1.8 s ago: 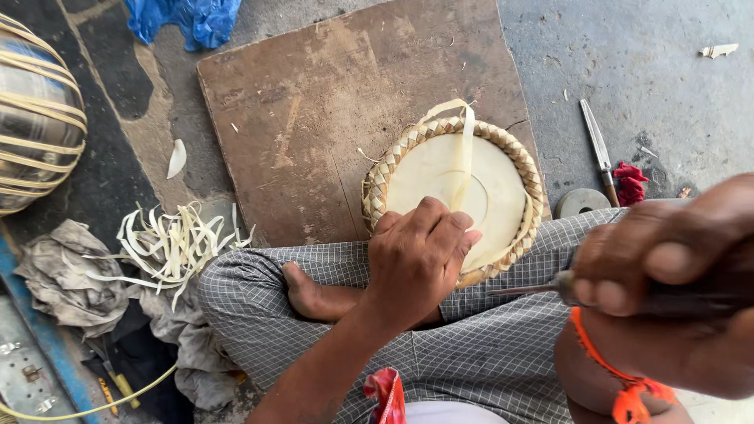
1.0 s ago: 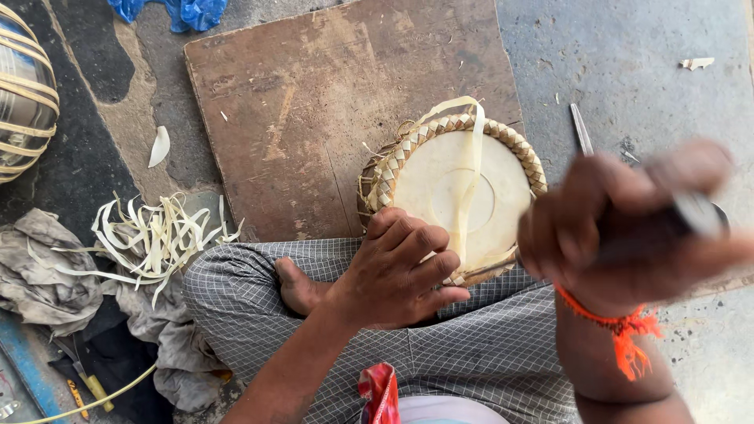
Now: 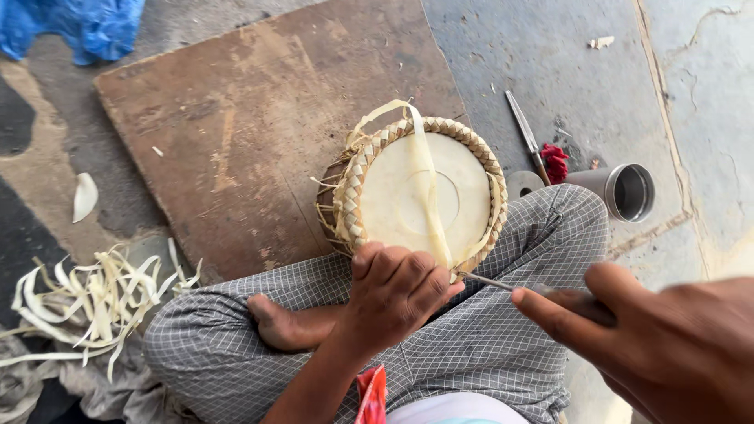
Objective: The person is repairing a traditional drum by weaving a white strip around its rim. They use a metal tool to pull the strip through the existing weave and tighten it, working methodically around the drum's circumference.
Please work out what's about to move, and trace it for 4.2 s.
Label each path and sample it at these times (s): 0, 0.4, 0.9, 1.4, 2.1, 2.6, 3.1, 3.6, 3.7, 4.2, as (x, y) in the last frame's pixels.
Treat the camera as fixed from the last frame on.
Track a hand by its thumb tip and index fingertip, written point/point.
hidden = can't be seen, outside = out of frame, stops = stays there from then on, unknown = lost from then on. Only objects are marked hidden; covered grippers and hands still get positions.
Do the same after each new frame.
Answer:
small drum with braided rim: (418, 198) (413, 195) (413, 194) (419, 191) (432, 191) (433, 186) (431, 180) stops
metal awl with dark wooden handle: (548, 299) (551, 309) (550, 296) (545, 297) (517, 306) (504, 311) (509, 320) (546, 349) (554, 362) (519, 337)
long white hide strip: (423, 171) (423, 171) (423, 171) (423, 171) (423, 171) (408, 130) (493, 254) (543, 238) (536, 235) (520, 210)
left hand: (461, 289)/(443, 277) (458, 285)/(440, 275) (457, 287)/(438, 276) (463, 287)/(442, 278) (467, 284)/(457, 279) (430, 176)/(410, 166) (493, 256)/(503, 259) (538, 309)/(519, 288) (534, 314)/(518, 294) (526, 311)/(500, 279)
right hand: (606, 347)/(537, 296) (596, 363)/(543, 307) (578, 322)/(536, 279) (586, 349)/(539, 300) (521, 349)/(509, 299) (535, 333)/(490, 284) (532, 282)/(505, 285) (551, 312)/(528, 300) (534, 328)/(513, 306) (517, 287)/(506, 265)

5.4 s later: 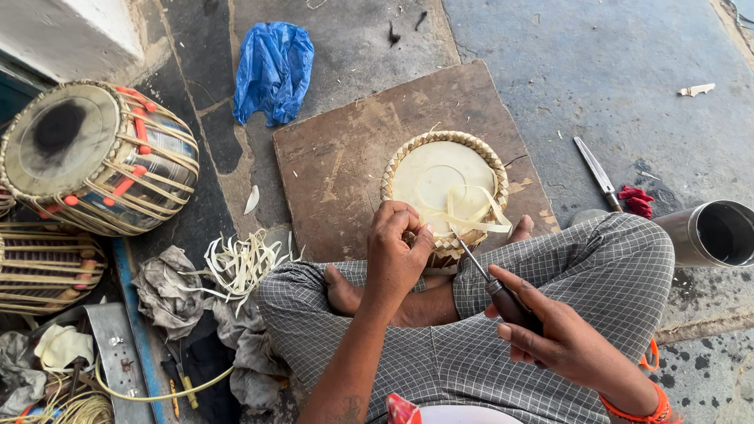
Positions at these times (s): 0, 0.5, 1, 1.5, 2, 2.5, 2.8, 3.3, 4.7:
small drum with braided rim: (444, 192) (444, 192) (444, 192) (444, 192) (444, 192) (440, 190) (431, 182) (441, 196) (438, 194)
metal awl with dark wooden handle: (501, 294) (503, 293) (503, 294) (504, 295) (502, 293) (508, 300) (589, 319) (530, 394) (530, 394)
long white hide strip: (474, 224) (474, 226) (474, 227) (475, 227) (476, 227) (478, 225) (473, 219) (485, 234) (465, 249)
left hand: (430, 231)/(419, 240) (429, 231)/(417, 239) (429, 229)/(419, 239) (430, 227)/(419, 240) (434, 231)/(423, 238) (457, 237)/(442, 239) (451, 239)/(442, 242) (438, 221)/(440, 216) (437, 205)/(431, 199)
right hand: (496, 326)/(488, 264) (509, 321)/(492, 266) (509, 321)/(491, 267) (508, 320)/(492, 266) (503, 318)/(489, 266) (510, 293)/(481, 262) (581, 350)/(551, 303) (484, 296)/(481, 272) (469, 267)/(459, 262)

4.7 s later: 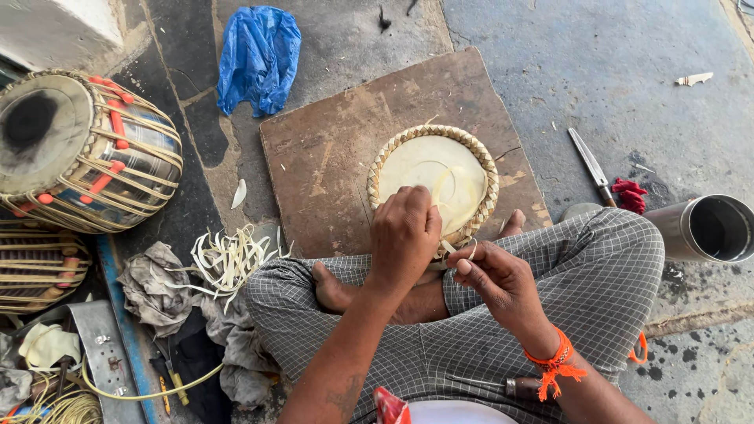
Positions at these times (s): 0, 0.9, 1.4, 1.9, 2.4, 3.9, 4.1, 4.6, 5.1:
metal awl with dark wooden handle: (522, 387) (522, 387) (522, 387) (522, 387) (522, 387) (524, 402) (541, 406) (571, 245) (497, 188)
long white hide strip: (459, 247) (501, 279) (458, 255) (515, 301) (476, 288) (501, 316) stops
short tapered white hide strip: (441, 210) (441, 210) (441, 210) (441, 210) (441, 210) (441, 210) (441, 210) (402, 202) (400, 184)
left hand: (432, 202)/(425, 195) (452, 213)/(433, 186) (441, 225)/(434, 187) (450, 234)/(442, 204) (452, 219)/(438, 211) (428, 264)/(428, 256) (422, 272)/(434, 261) (438, 278)/(441, 228) (436, 275)/(437, 231)
right hand: (463, 265)/(453, 260) (556, 300)/(539, 307) (458, 260)/(463, 260) (566, 295)/(550, 298) (462, 260)/(470, 277) (543, 410)/(533, 370) outside/(546, 390) (578, 255)/(581, 198) (533, 181)/(529, 151)

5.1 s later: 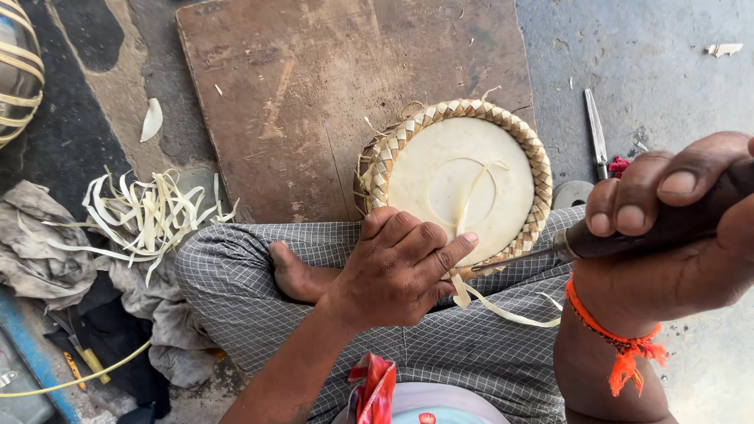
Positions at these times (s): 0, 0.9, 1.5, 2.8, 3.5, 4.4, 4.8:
metal awl with dark wooden handle: (619, 232) (624, 267) (598, 250) (594, 243) (568, 217) (575, 279) (592, 287)
short tapered white hide strip: (468, 200) (467, 202) (466, 200) (467, 190) (483, 197) stops
left hand: (458, 293)/(472, 238) (459, 294)/(471, 242) (464, 296)/(473, 240) (466, 292)/(473, 240) (457, 295)/(450, 265) (444, 299)/(444, 266) (443, 301)/(444, 268)
right hand: (711, 258)/(698, 190) outside/(701, 236) (742, 271)/(671, 239) (740, 260)/(693, 240) (684, 174)/(653, 166) (614, 321)/(553, 282) (629, 312)/(572, 269)

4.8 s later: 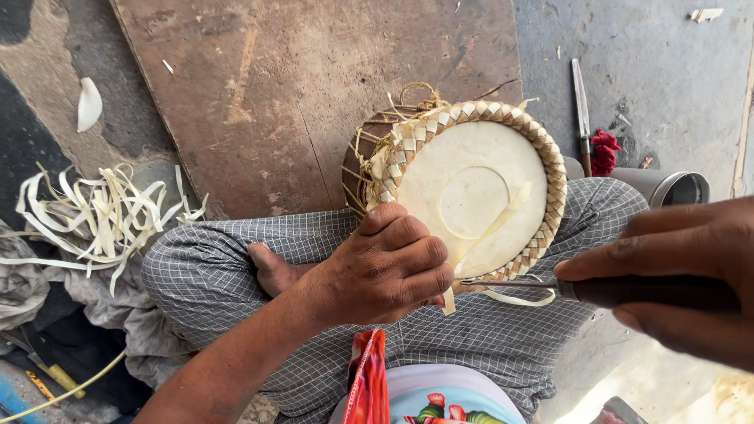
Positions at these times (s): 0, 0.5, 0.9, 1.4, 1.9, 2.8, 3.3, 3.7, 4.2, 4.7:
small drum with braided rim: (464, 194) (458, 179) (465, 179) (459, 174) (456, 176) (461, 170) (454, 162) stops
metal awl with dark wooden handle: (595, 291) (623, 342) (590, 328) (589, 326) (581, 327) (583, 325) (575, 322) (574, 318) (575, 320) (566, 322)
left hand: (445, 310)/(446, 277) (468, 290)/(461, 266) (471, 289)/(464, 262) (472, 288)/(463, 258) (471, 285)/(461, 256) (473, 280)/(468, 255) (470, 274)/(465, 252) (467, 270)/(462, 247) (466, 267)/(462, 246) (467, 266)/(458, 242)
right hand: (626, 310)/(570, 267) (661, 380)/(614, 319) (624, 375)/(573, 302) (630, 378)/(571, 306) (625, 384)/(571, 307) (596, 392)/(556, 314) (591, 371)/(558, 306) (591, 371)/(567, 309) (580, 375)/(558, 316) (575, 351)/(566, 297)

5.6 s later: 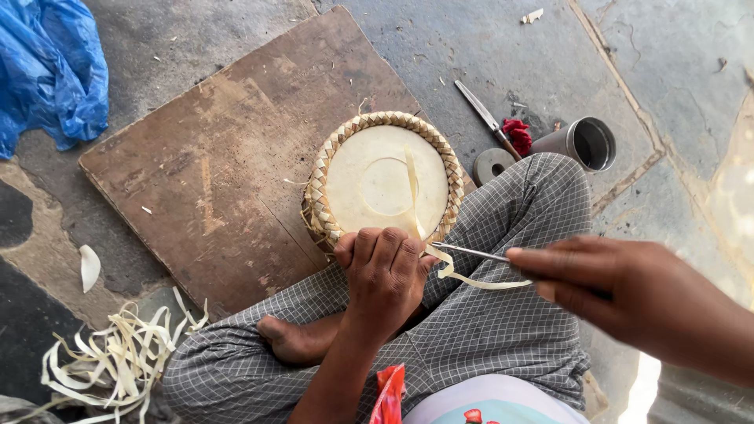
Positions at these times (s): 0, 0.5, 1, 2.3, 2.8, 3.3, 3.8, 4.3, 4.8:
small drum with braided rim: (386, 186) (389, 181) (393, 177) (388, 172) (395, 175) (394, 172) (400, 163) (407, 179) (395, 176)
metal awl with dark wooden handle: (527, 265) (524, 254) (527, 267) (527, 261) (507, 286) (504, 275) (462, 281) (476, 297) (476, 297)
long white hide strip: (479, 284) (479, 284) (479, 284) (479, 284) (479, 284) (479, 284) (479, 284) (482, 278) (437, 239)
short tapered white hide strip: (415, 192) (415, 192) (415, 192) (415, 192) (415, 192) (415, 192) (415, 192) (460, 229) hidden
left hand: (439, 260)/(420, 249) (438, 257)/(422, 244) (441, 250)/(423, 242) (437, 246)/(422, 240) (432, 243)/(421, 240) (429, 247)/(421, 242) (424, 245)/(418, 233) (428, 220)/(435, 212) (454, 266)/(433, 257)
right hand: (546, 293)/(513, 256) (556, 293)/(505, 252) (536, 308)/(507, 265) (536, 305)/(494, 259) (504, 310)/(490, 269) (507, 309)/(491, 271) (473, 281)/(438, 258) (521, 220)/(486, 205) (460, 247)/(427, 236)

